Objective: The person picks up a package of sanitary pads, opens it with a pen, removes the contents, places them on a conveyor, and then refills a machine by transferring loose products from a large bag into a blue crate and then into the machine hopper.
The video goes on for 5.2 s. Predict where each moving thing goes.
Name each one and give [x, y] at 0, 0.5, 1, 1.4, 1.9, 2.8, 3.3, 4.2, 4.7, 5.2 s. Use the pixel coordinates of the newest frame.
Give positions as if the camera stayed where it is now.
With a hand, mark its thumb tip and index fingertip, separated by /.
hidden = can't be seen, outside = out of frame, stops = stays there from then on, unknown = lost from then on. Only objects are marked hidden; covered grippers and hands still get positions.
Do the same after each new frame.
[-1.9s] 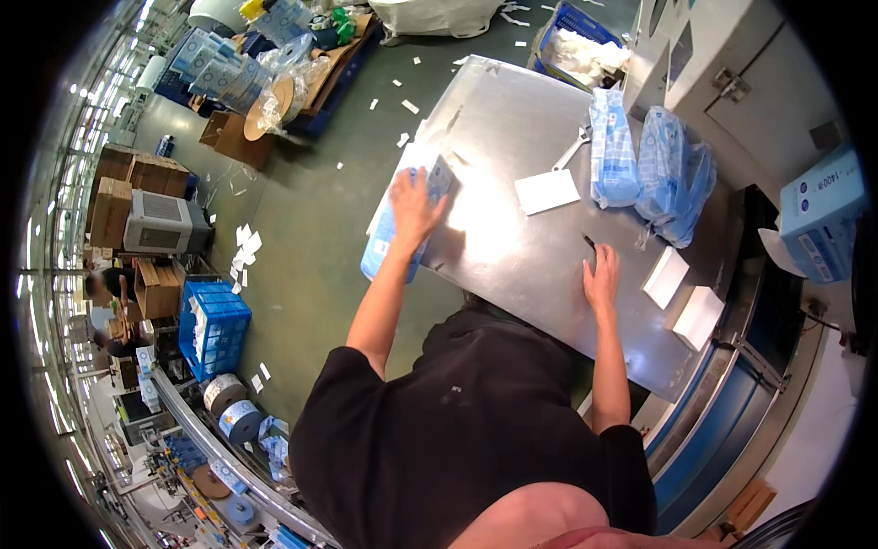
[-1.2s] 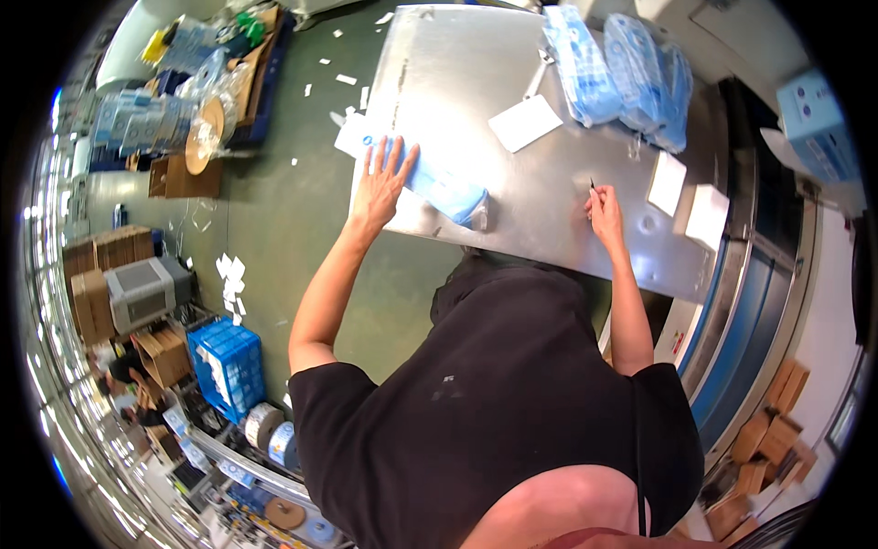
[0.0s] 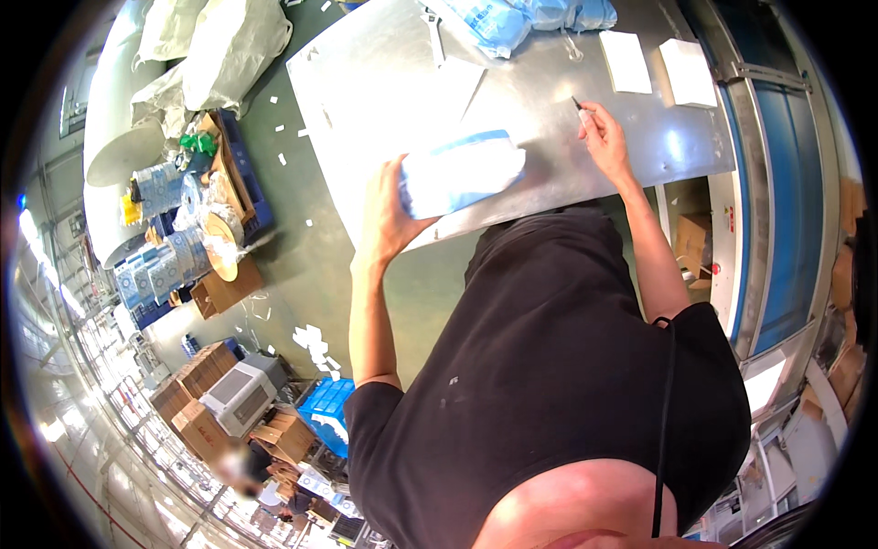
blue plastic package wrapper: [460, 174] [482, 186] [494, 181] [528, 167] [518, 193] [510, 222] [473, 192] [491, 133] [507, 107] [474, 88]
long stack of white tissues: hidden hidden hidden hidden hidden [480, 215] [463, 185] [491, 137] [523, 141] [493, 130]
black pen-shaped cutter: [579, 106] [502, 161] [521, 167] [627, 110] [607, 107] stops
left hand: [439, 210]/[405, 152] [437, 233]/[389, 197] [463, 219]/[441, 176] [508, 201]/[493, 173] [476, 214]/[465, 237] [430, 232]/[421, 219] [411, 210]/[394, 191] [430, 161]/[423, 157] [455, 169]/[449, 157] [416, 143]/[409, 144]
right hand: [583, 115]/[578, 110] [490, 174]/[481, 165] [515, 178]/[514, 175] [621, 118]/[619, 110] [447, 214]/[439, 198] [448, 186]/[440, 177] [523, 149]/[529, 142] [562, 112]/[553, 106] [581, 88]/[574, 88] [543, 65]/[546, 56]

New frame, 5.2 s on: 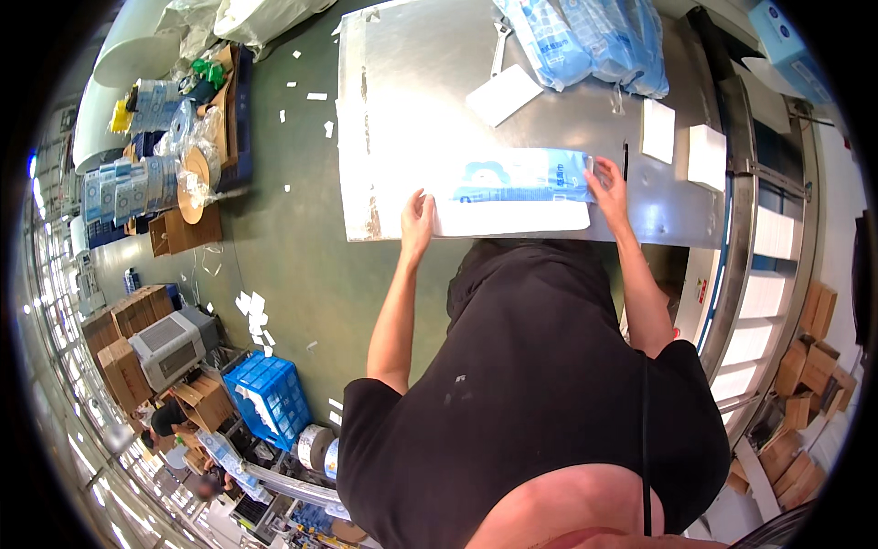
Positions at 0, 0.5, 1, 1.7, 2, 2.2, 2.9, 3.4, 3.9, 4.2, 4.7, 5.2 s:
blue plastic package wrapper: [514, 177] [515, 131] [498, 97] [571, 95] [613, 96] [625, 74] [549, 18] stops
long stack of white tissues: [510, 215] [524, 184] [501, 208] [535, 209] [539, 214] [539, 205] [525, 212] [517, 216] [514, 215] [525, 209] [532, 181] [541, 193]
folded white tissue: hidden hidden hidden hidden [630, 137] [601, 120] [555, 139] [532, 149] [531, 138] [510, 98] stops
creased white tissue: hidden hidden hidden hidden hidden hidden hidden hidden hidden hidden [554, 168] [554, 127]
left hand: [432, 197]/[423, 190] [478, 188]/[441, 164] [477, 152]/[489, 151] [502, 148]/[504, 154] [501, 150]/[504, 159] [501, 151]/[503, 158] [486, 156]/[493, 162] [484, 153]/[494, 159] [479, 157]/[489, 164] [483, 155]/[492, 162] [490, 147]/[499, 157] [493, 147]/[501, 156]
right hand: [586, 173]/[591, 161] [563, 118]/[564, 120] [533, 116]/[553, 98] [642, 110]/[643, 109] [687, 78]/[683, 71] [691, 49]/[688, 40] [576, 103]/[557, 102] [539, 144]/[535, 125] [543, 146]/[543, 139] [540, 81]/[533, 67] [576, 175]/[545, 133] [545, 107]/[529, 101]

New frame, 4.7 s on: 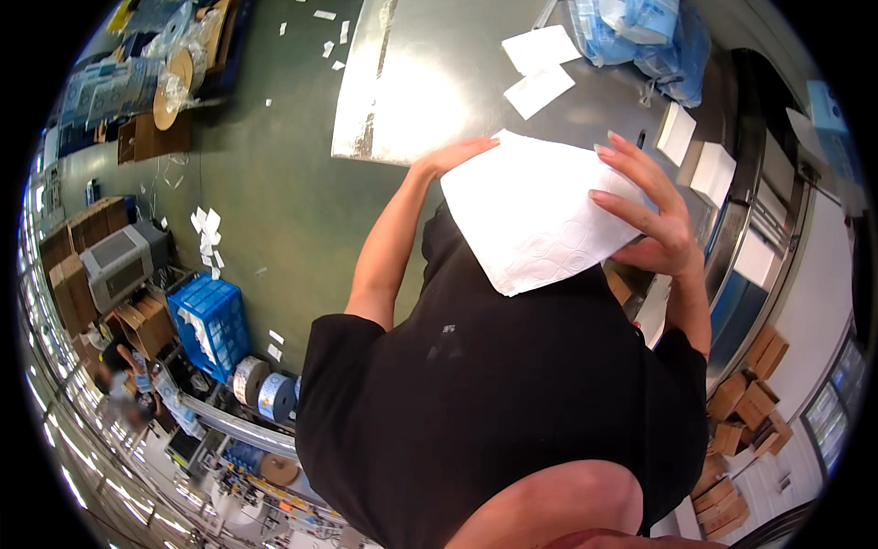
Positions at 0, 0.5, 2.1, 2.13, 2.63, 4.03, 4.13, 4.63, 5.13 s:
long stack of white tissues: [535, 210] [538, 209] [531, 208] [534, 208] [520, 190] [580, 187] [634, 196] [747, 343] [703, 346]
creased white tissue: [569, 206] [609, 199] [579, 36] stops
left hand: [497, 139]/[503, 149] [501, 140]/[505, 148] [499, 135]/[501, 145] [499, 135]/[501, 145] [472, 123]/[472, 130] [513, 171]/[501, 144] [568, 185]/[565, 151] [729, 348]/[737, 314] [690, 352]/[676, 344]
right hand: [598, 250]/[588, 196] [604, 159]/[585, 140] [639, 253]/[616, 135] [644, 249]/[628, 136] [591, 209]/[601, 203] [608, 220]/[666, 205] [651, 241]/[705, 236] [748, 364]/[754, 365] [721, 348]/[729, 347]

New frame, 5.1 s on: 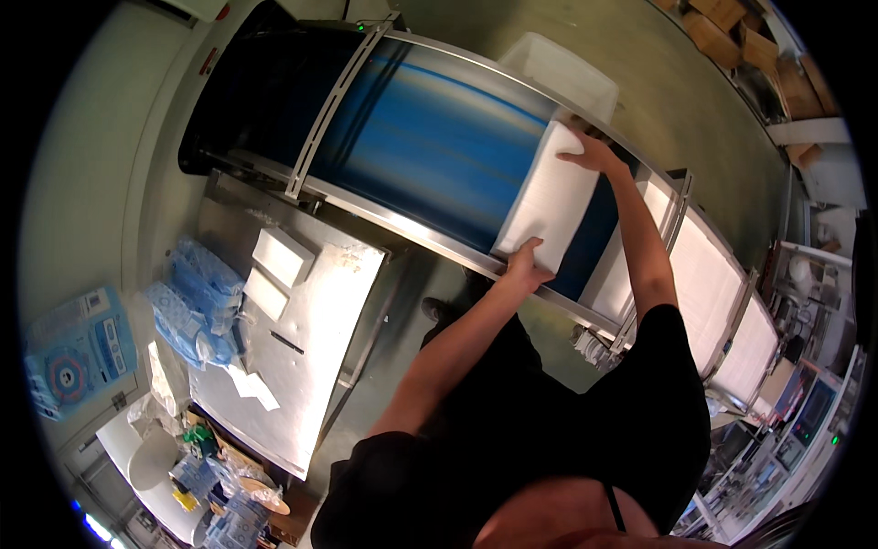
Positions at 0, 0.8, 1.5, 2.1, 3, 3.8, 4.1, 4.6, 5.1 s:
blue plastic package wrapper: [192, 305] [192, 305] [213, 303] [229, 306] [253, 301] [235, 321] [254, 324] [271, 306] [306, 295]
empty blue plastic wrapper: [178, 332] [178, 332] [178, 332] [178, 332] [200, 353] [195, 386] [227, 382] [227, 330] [289, 339]
bunch of empty blue plastic wrappers: [210, 272] [210, 272] [210, 272] [210, 272] [210, 272] [210, 272] [210, 272] [210, 272] [190, 293]
left hand: [542, 238]/[538, 246] [240, 329]/[236, 326] [239, 356]/[233, 354] [250, 376]/[242, 373] [217, 353]/[217, 359] [241, 404]/[225, 397] [241, 386]/[232, 381] [224, 346]/[212, 345] [190, 298]/[178, 307]
right hand: [559, 156]/[570, 126] [358, 302]/[353, 289] [224, 347]/[223, 331] [212, 326]/[223, 320] [225, 324]/[231, 305] [234, 369]/[231, 358] [239, 361]/[234, 350] [264, 343]/[267, 314] [330, 339]/[329, 302]

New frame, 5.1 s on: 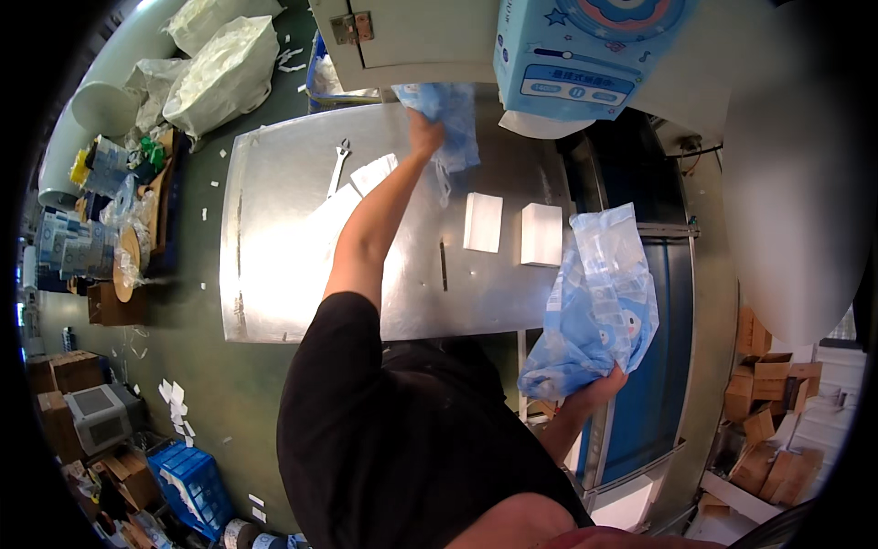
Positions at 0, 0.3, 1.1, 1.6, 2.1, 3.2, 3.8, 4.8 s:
blue plastic package wrapper: [604, 309] [619, 317] [523, 539] outside outside outside outside hidden
empty blue plastic wrapper: [576, 313] [585, 322] outside outside outside outside hidden hidden
bunch of empty blue plastic wrappers: [446, 121] [349, 185] outside outside outside outside hidden hidden
left hand: [440, 123]/[417, 104] [398, 192]/[395, 179] [435, 533]/[462, 547] outside outside outside outside [370, 455]/[363, 441]
right hand: [622, 357]/[624, 337] [616, 370]/[622, 349] [446, 539]/[470, 526] outside outside outside outside [449, 365]/[441, 362]

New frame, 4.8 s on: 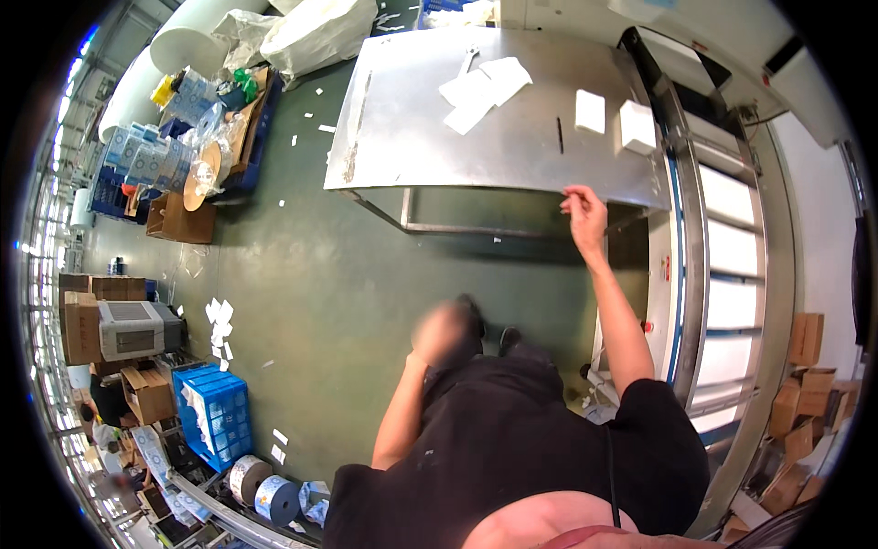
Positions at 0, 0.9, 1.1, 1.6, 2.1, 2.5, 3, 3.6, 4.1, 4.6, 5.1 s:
folded white tissue: [464, 88] [461, 93] [466, 89] [466, 111] [284, 222] [215, 209] [159, 225] [144, 105] [215, 7] hidden hidden
folded white tissue: [469, 114] [463, 116] [462, 105] [474, 115] [283, 221] [211, 208] [161, 228] [144, 104] [213, 4] hidden hidden
creased white tissue: [506, 77] [499, 70] [491, 82] [462, 106] [280, 221] [208, 206] [151, 213] [143, 93] outside hidden hidden
left hand: [464, 324]/[458, 310] [430, 233]/[424, 235] [448, 215]/[442, 217] [451, 139]/[429, 129] [319, 220]/[305, 209] [231, 211]/[229, 206] [155, 239]/[168, 241] [137, 108]/[140, 104] outside [291, 0]/outside [309, 18]/[302, 19]
right hand: [571, 197]/[564, 194] [476, 112]/[481, 86] [488, 113]/[490, 100] [482, 113]/[473, 113] [296, 199]/[287, 240] [244, 194]/[239, 220] [211, 137]/[208, 147] [266, 63]/[265, 67] [303, 23]/[301, 26] [317, 2]/[316, 4] [338, 23]/[339, 27]

